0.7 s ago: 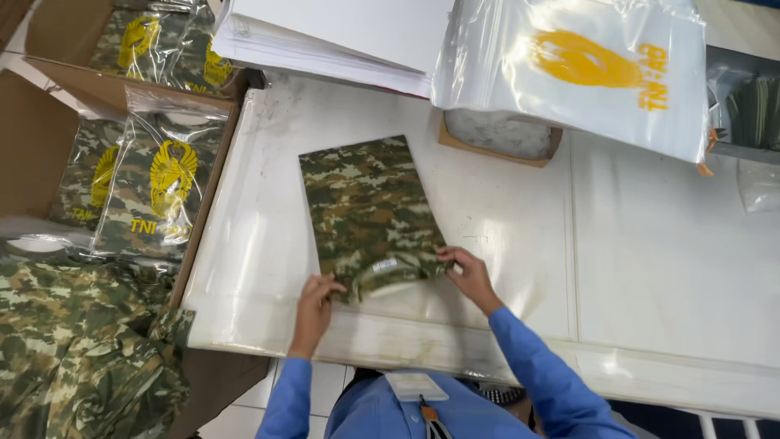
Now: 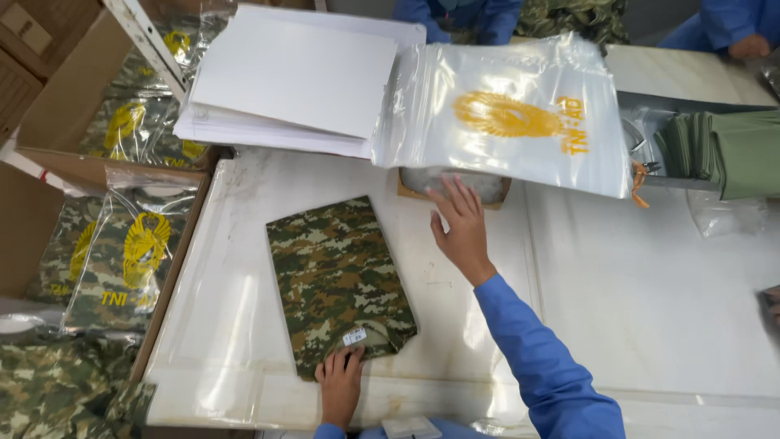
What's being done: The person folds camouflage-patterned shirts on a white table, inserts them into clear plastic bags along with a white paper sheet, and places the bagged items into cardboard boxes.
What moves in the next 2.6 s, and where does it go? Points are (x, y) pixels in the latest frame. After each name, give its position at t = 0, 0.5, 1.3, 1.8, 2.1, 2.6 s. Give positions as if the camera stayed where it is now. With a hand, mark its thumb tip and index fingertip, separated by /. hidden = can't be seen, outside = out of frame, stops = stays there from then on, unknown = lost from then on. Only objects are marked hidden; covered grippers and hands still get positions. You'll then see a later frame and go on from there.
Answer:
clear plastic bag with yellow emblem: (502, 117) (507, 116) (492, 230) (447, 334) (465, 344) (488, 362)
left hand: (363, 365)/(361, 347) (382, 334)/(378, 317) (403, 254)/(394, 243) (402, 369)/(417, 366) (417, 367)/(427, 371) (452, 421)/(429, 422)
right hand: (436, 211)/(427, 193) (468, 159)/(472, 164) (477, 312)/(483, 315) (511, 362)/(505, 358) (511, 364)/(507, 360) outside/(508, 410)

